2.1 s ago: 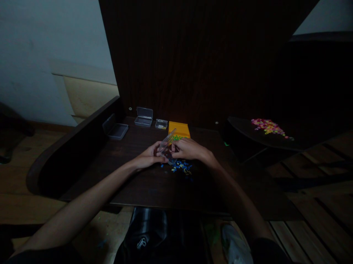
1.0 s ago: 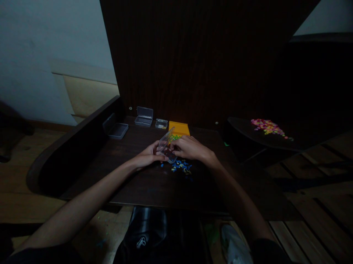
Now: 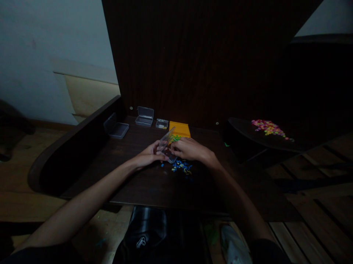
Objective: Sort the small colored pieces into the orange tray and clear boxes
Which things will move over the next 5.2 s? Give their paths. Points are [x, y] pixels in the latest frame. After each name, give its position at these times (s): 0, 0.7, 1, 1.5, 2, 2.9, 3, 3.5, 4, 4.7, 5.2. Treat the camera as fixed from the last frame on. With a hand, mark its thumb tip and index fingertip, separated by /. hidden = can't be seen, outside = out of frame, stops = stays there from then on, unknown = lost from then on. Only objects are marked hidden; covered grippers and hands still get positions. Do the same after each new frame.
right hand: [173, 152]/[173, 153] [177, 149]/[175, 150] [188, 150]/[181, 148] [192, 171]/[188, 172] [192, 176]/[189, 174] [173, 154]/[171, 153] [173, 155]/[171, 154] [173, 157]/[170, 156] [173, 156]/[171, 155] [172, 154]/[165, 151] [172, 152]/[164, 150]

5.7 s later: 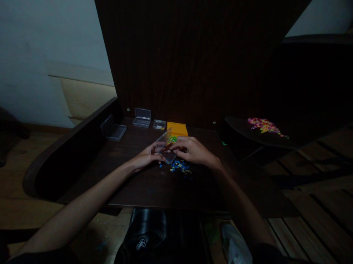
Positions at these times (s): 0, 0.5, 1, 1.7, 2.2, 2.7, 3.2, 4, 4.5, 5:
right hand: [174, 152]/[168, 151] [171, 153]/[165, 152] [188, 167]/[188, 169] [189, 176]/[187, 176] [188, 181]/[186, 182] [186, 183]/[183, 181] [185, 181]/[179, 181] [188, 181]/[184, 181] stops

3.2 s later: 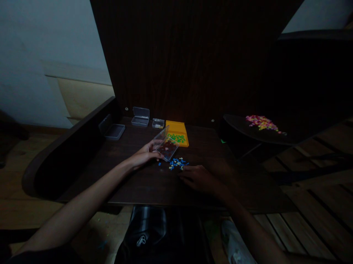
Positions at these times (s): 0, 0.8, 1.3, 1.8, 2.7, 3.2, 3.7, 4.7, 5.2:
right hand: [183, 178]/[178, 179] [187, 178]/[183, 178] [187, 178]/[182, 178] [186, 178]/[184, 178] [183, 179]/[181, 179] [180, 164]/[181, 164] [170, 155]/[170, 154] [171, 157]/[166, 159] [171, 159]/[167, 160]

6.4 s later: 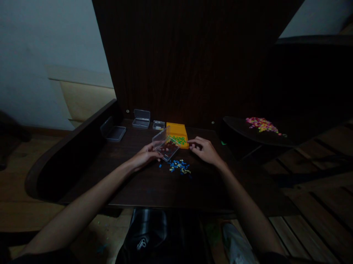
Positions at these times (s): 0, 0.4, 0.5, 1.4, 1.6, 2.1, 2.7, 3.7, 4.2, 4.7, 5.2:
clear hinged box with brown pieces: [166, 146] [163, 140] [164, 139] [159, 134] stops
empty clear hinged box: [141, 119] [141, 119] [141, 119] [141, 119] [141, 119] [141, 119] [141, 119] [134, 111] [170, 122] [185, 138] [178, 136]
left hand: [163, 156]/[165, 142] [157, 148]/[160, 138] [155, 147]/[157, 138] [147, 137]/[146, 135] [147, 135]/[146, 132] [149, 134]/[151, 130] [143, 129]/[142, 123] [133, 122]/[136, 122] [164, 133]/[166, 133] [179, 149]/[181, 146] [174, 148]/[169, 128]
right hand: [191, 147]/[186, 144] [193, 148]/[188, 147] [192, 149]/[187, 148] [192, 152]/[187, 150] [192, 153]/[187, 150] [192, 153]/[187, 151] [192, 153]/[187, 151] [193, 153]/[188, 151] [187, 149]/[188, 140] [184, 151]/[196, 132] [180, 151]/[187, 131]

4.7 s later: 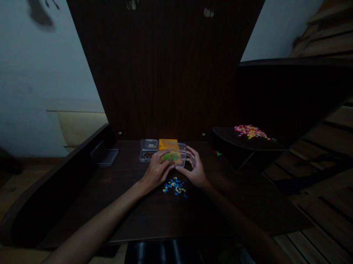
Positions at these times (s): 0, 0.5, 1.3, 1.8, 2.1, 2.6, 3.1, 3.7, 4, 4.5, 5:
empty clear hinged box: [175, 155] [167, 154] [170, 156] [167, 153] [164, 153] [166, 154] stops
left hand: [171, 167]/[173, 163] [165, 166]/[159, 146] [168, 173]/[160, 146] [167, 168]/[155, 144] [167, 167]/[153, 144] [167, 168]/[153, 145] [168, 168]/[155, 145] stops
right hand: [177, 168]/[186, 147] [172, 169]/[177, 147] [175, 173]/[178, 147] [182, 172]/[179, 157] [182, 182]/[179, 181] [177, 178]/[171, 179] [178, 179]/[173, 179] [177, 178]/[173, 179] [176, 180]/[172, 180] [178, 180]/[176, 181] [178, 180]/[175, 179]

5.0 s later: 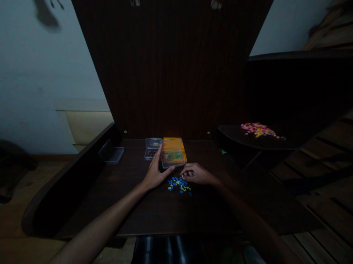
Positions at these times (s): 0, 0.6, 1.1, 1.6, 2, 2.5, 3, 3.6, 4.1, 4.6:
empty clear hinged box: [173, 153] [173, 153] [172, 153] [173, 153] [172, 153] [173, 153] [173, 154] [172, 153] [178, 159] [180, 161]
small pale yellow piece: hidden [181, 176] [181, 176] [181, 176] [181, 176] [181, 177] [181, 177] [181, 174] [184, 163] [183, 164]
left hand: [174, 167]/[161, 144] [174, 167]/[161, 145] [174, 167]/[161, 144] [174, 167]/[160, 144] [174, 167]/[161, 144] [174, 167]/[161, 145] [174, 167]/[162, 145] [173, 165]/[160, 144] [180, 174]/[168, 149] [182, 177]/[170, 151]
right hand: [183, 178]/[180, 177] [182, 175]/[178, 174] [182, 176]/[180, 176] [183, 178]/[178, 174] [182, 177]/[177, 174] [181, 179]/[178, 177] [181, 178]/[178, 176] [181, 175]/[180, 176] [184, 164]/[184, 164] [183, 166]/[182, 167]

